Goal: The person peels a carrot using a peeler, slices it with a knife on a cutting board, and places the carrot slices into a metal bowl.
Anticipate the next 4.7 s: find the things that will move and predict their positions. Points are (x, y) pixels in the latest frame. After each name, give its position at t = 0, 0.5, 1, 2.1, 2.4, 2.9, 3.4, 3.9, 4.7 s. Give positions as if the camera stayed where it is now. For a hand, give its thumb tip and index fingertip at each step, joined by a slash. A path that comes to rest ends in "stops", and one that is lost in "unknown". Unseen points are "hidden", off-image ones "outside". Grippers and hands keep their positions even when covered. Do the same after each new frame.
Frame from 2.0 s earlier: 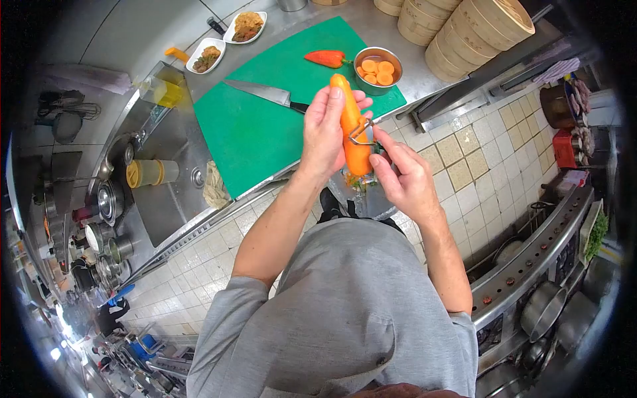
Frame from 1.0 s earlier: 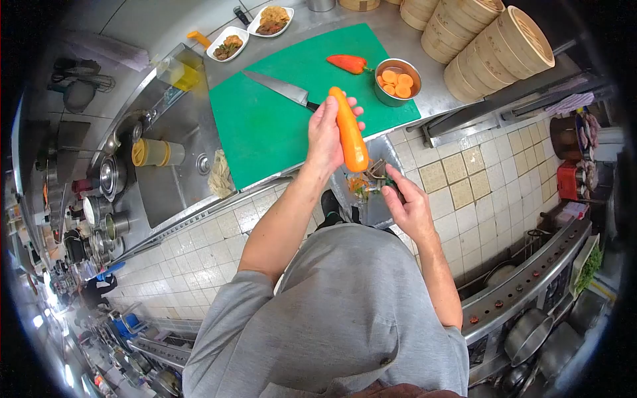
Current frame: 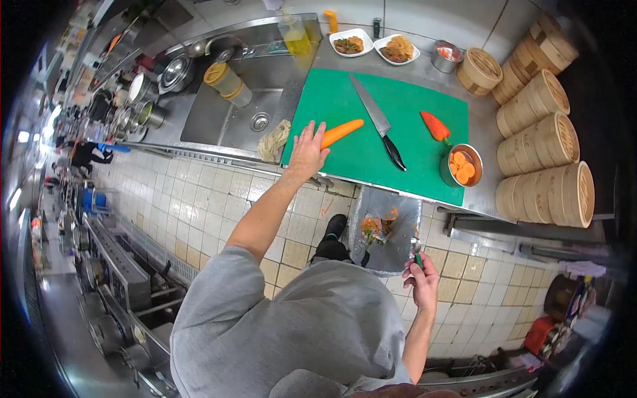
vegetable peeler: (417, 252) (399, 238) (374, 216) (357, 238) (319, 153) outside hidden hidden hidden
left hand: (326, 152)/(322, 124) (352, 175)/(355, 150) (369, 190)/(374, 201) (357, 225)/(383, 221) (306, 149)/(322, 141) outside outside (256, 41)/(260, 38) (292, 117)/(305, 110)
right hand: (412, 265)/(413, 251) (401, 245)/(392, 243) (376, 223)/(367, 218) (366, 224)/(360, 222) (337, 171)/(329, 160) (320, 132)/(319, 134) (316, 138)/(318, 146) (326, 196)/(321, 196) (390, 152)/(396, 134)

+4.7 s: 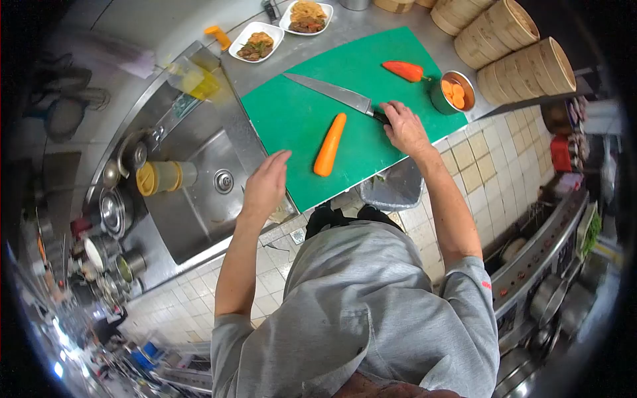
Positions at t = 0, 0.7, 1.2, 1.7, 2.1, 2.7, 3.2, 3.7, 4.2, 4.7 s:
whole carrot: (329, 145) (326, 145) (326, 139) (333, 134) (334, 136) (335, 136) (327, 139) (327, 139) (343, 135) (346, 129)
black-handled chef's knife: (345, 98) (393, 127) (384, 134) (381, 132) (376, 140) (367, 129) (409, 145) (438, 164) (395, 149) (393, 148)
small carrot end piece: hidden hidden hidden hidden hidden (364, 120) (375, 117) (412, 174) hidden hidden
left hand: (280, 168)/(286, 150) (336, 157)/(328, 134) (352, 144)/(347, 124) (353, 133)/(353, 117) (353, 134)/(355, 117) (354, 135)/(356, 119) (374, 119)/(373, 105) (414, 174)/(412, 167) (359, 137)/(357, 120) (357, 131)/(355, 113)
right hand: (389, 125)/(383, 104) (420, 182)/(418, 163) (402, 170)/(401, 156) (401, 174)/(402, 164) (398, 182)/(400, 172) (384, 169)/(386, 161) (412, 182)/(417, 178) (436, 196)/(437, 200) (402, 178)/(407, 177) (405, 180)/(410, 178)

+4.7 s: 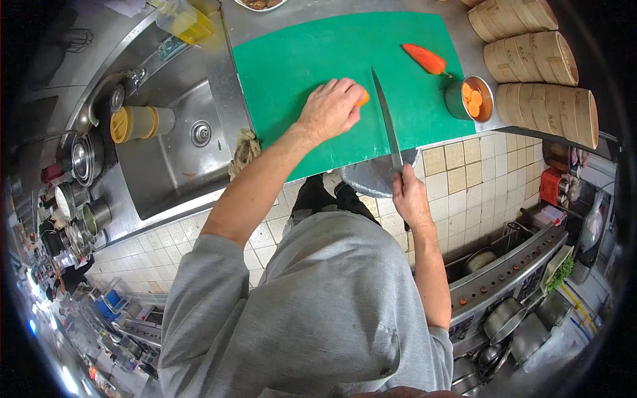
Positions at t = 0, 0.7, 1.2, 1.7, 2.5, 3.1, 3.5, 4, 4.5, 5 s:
whole carrot: (343, 103) (342, 118) (349, 107) (352, 108) (357, 113) stops
black-handled chef's knife: (391, 137) (390, 140) (382, 132) (383, 126) (379, 123) (376, 112) (376, 114) (372, 111) (376, 116) (370, 113)
left hand: (357, 110)/(360, 90) (354, 129)/(356, 105) (358, 114)/(358, 97) (358, 111)/(364, 97) stops
right hand: (396, 176)/(402, 175) (395, 179)/(400, 178) (391, 172)/(397, 175) (393, 172)/(400, 175) (392, 176)/(399, 174) (387, 156)/(394, 151) (386, 169)/(393, 163) (384, 153)/(390, 149) (386, 169)/(394, 163) (377, 153)/(385, 148)

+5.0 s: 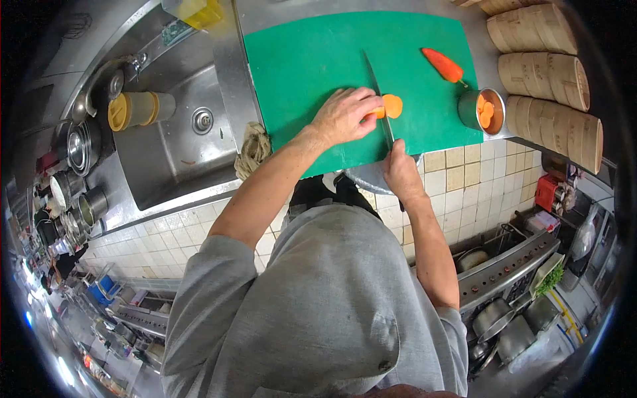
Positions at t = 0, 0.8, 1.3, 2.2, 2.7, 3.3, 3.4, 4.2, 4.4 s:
right hand: (388, 156)/(396, 151) (395, 175)/(404, 170) (389, 159)/(396, 153) (393, 162)/(399, 158) (393, 176)/(400, 174) (392, 170)/(399, 167) (392, 173)/(399, 172) stops

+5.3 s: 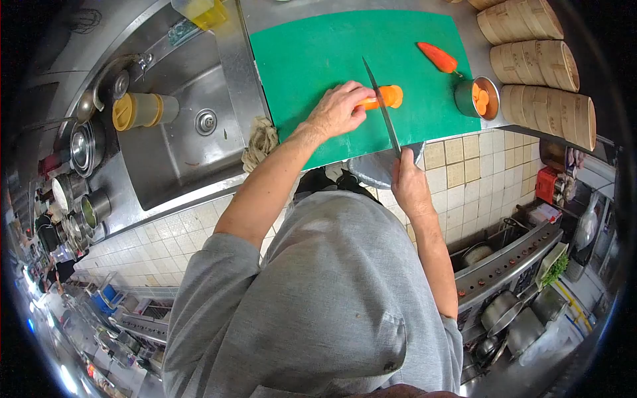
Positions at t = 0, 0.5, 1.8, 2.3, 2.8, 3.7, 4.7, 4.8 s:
right hand: (397, 162)/(403, 157) (393, 169)/(400, 166) (391, 155)/(397, 150) (386, 162)/(393, 160) (393, 153)/(400, 151) (387, 152)/(393, 150) (387, 161)/(394, 158) (389, 158)/(395, 156)

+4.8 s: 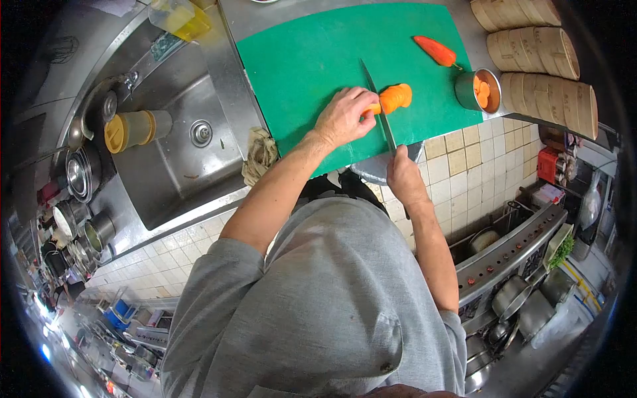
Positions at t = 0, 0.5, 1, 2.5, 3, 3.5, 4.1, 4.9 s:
black-handled chef's knife: (383, 114) (386, 123) (384, 118) (385, 129) (380, 123) (378, 124) (382, 129) (380, 136)
right hand: (392, 160)/(398, 156) (395, 171)/(401, 170) (394, 164)/(401, 159) (393, 177)/(401, 175) (391, 168)/(397, 164) (386, 172)/(392, 168) (391, 177)/(397, 174) (388, 182)/(394, 181)

